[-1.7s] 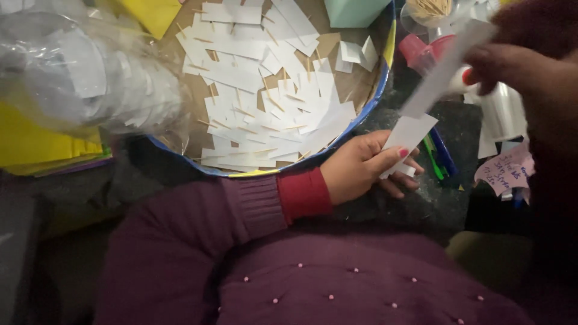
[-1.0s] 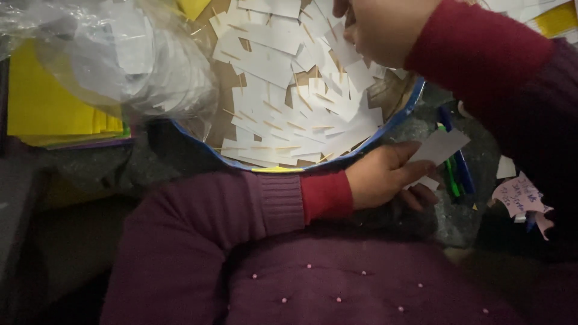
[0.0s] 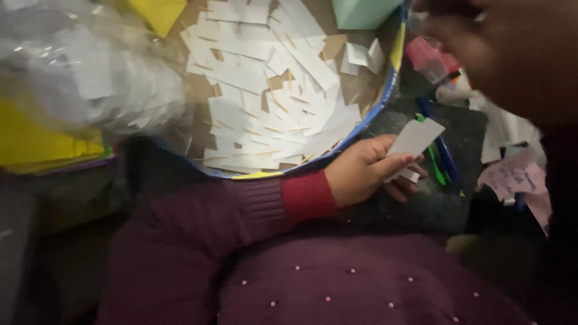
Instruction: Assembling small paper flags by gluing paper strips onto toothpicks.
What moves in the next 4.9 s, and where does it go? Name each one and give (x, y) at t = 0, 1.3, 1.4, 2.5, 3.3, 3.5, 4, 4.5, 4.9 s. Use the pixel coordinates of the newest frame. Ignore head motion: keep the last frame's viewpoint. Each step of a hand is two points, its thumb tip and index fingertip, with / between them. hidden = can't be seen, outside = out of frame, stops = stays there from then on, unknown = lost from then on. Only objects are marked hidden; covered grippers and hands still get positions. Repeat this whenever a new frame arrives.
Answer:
stack of white paper strips: (411, 146) (410, 151) (410, 149) (408, 154) (403, 155) stops
white glue bottle with red nozzle: (453, 88) (453, 88) (453, 88) (524, 95) (514, 155) (514, 154) (511, 160) (533, 162) (510, 160)
left hand: (409, 158)/(418, 159) (415, 165)/(425, 157) (414, 166)/(425, 157) (418, 172)/(424, 157) stops
right hand: (483, 22)/(475, 8) (475, 139)/(473, 137) (492, 123)/(492, 121) (522, 118)/(539, 76) (502, 169)/(514, 129) (501, 172)/(500, 159) (498, 175)/(507, 141) (518, 175)/(539, 128) (499, 174)/(515, 135)

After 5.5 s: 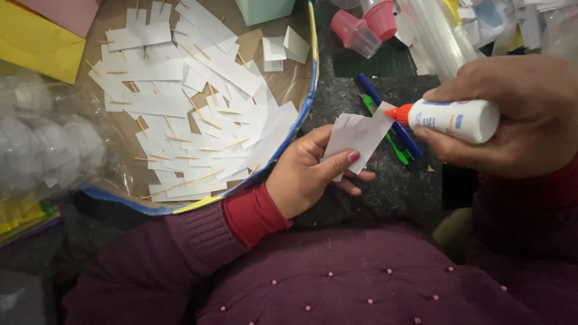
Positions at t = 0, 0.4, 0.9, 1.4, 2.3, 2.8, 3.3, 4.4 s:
white glue bottle with red nozzle: (449, 118) (471, 112) (446, 121) (417, 131) (413, 141) (473, 112) (450, 120) (537, 44)
white paper strip: (373, 135) (376, 136) (374, 136) (370, 145) (369, 151) (376, 137) stops
right hand: (435, 138)/(435, 112) (448, 132)/(455, 80) (431, 142)/(429, 95) (399, 150)/(406, 115) (396, 155)/(402, 123) (444, 135)/(442, 99) (437, 146)/(433, 123) (487, 92)/(475, 75)

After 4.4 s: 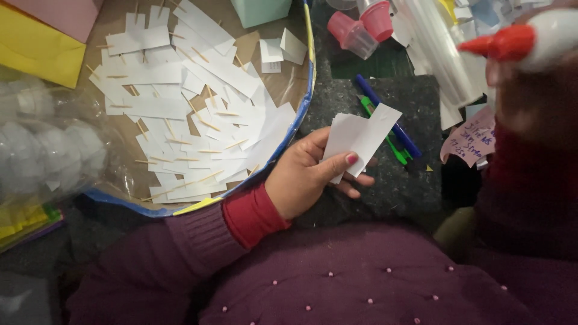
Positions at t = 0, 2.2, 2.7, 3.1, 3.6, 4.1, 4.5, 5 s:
white glue bottle with red nozzle: (537, 42) (396, 76) stops
white paper strip: (375, 136) (367, 143) (368, 141) (368, 143) (372, 146) (373, 148) stops
left hand: (351, 161)/(362, 135) (347, 160)/(352, 140) (347, 159)/(353, 139) (347, 160)/(353, 141) (351, 167)/(361, 146) stops

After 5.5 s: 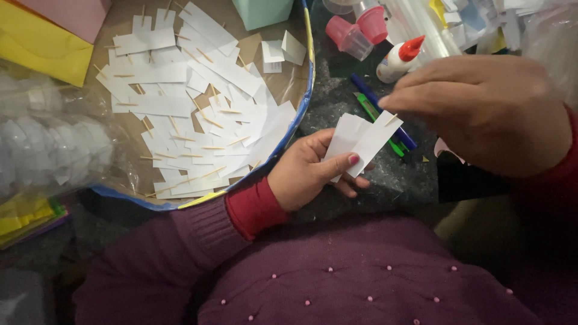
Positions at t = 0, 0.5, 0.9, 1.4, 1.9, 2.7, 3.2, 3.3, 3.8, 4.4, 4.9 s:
right hand: (409, 116)/(393, 104) (391, 113)/(374, 124) (389, 118)/(367, 115) (393, 119)/(368, 126) (389, 121)/(370, 123) (403, 126)/(368, 123) (388, 120)/(368, 111) (388, 118)/(369, 111) (394, 116)/(373, 111) (390, 117)/(374, 112) (449, 97)/(453, 91)

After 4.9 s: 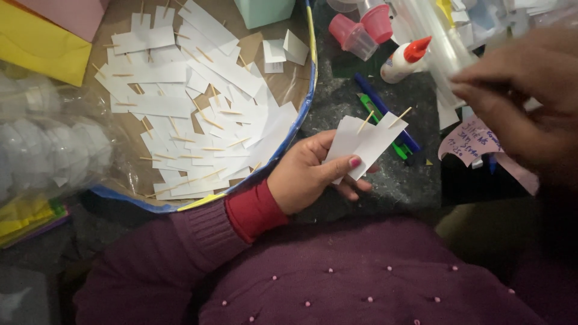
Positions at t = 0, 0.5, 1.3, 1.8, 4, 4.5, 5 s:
stack of white paper strips: (342, 143) (342, 143) (341, 143) (337, 138) (339, 135) (332, 135) (332, 133)
white paper strip: (379, 143) (380, 143) (380, 143) (375, 133) (177, 58) (180, 54) (180, 54)
white paper strip: (356, 139) (355, 141) (355, 140) (349, 135) (355, 122) (351, 125) (349, 124)
wooden toothpick: (399, 117) (399, 120) (396, 122) (390, 108) hidden (150, 40) (150, 40)
wooden toothpick: (366, 121) (364, 124) (365, 123) (357, 114) (361, 105) stops
left hand: (355, 164)/(367, 141) (356, 163)/(367, 145) (355, 163)/(365, 144) (351, 158)/(361, 140) (342, 152)/(355, 136) stops
right hand: (452, 94)/(456, 87) (412, 125)/(404, 116) (411, 113)/(401, 109) (420, 116)/(413, 103) (184, 29)/(189, 29) unknown

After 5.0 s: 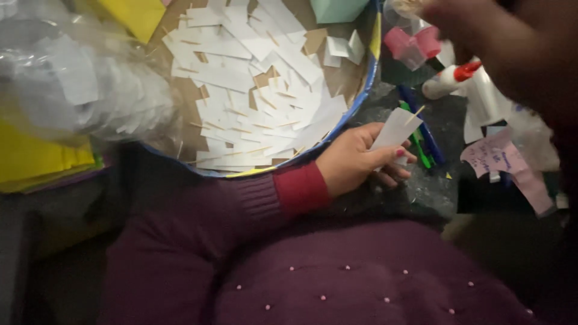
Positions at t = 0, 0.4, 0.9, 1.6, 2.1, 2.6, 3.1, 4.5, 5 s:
stack of white paper strips: (391, 135) (394, 140) (394, 138) (397, 134) (399, 137) (397, 130) (401, 135) (456, 122) (452, 116)
white paper strip: (401, 133) (401, 138) (422, 118) (260, 54) (242, 66) (251, 72) stops
wooden toothpick: (415, 115) (415, 122) (338, 78) (232, 19) (229, 37) (227, 52) stops
left hand: (400, 151)/(407, 142) (405, 155)/(411, 149) (402, 154)/(407, 144) (401, 153)/(406, 147) (407, 156)/(412, 152) (405, 150)/(408, 144) (409, 150)/(414, 145) (459, 129)/(462, 130) (445, 125)/(458, 129)
right hand: (461, 6)/(462, 25) (439, 146)/(442, 136) (458, 115)/(461, 108) (253, 38)/(259, 44) (241, 49)/(248, 47) outside (454, 136)/(461, 134) (458, 119)/(472, 118) (468, 118)/(483, 87)

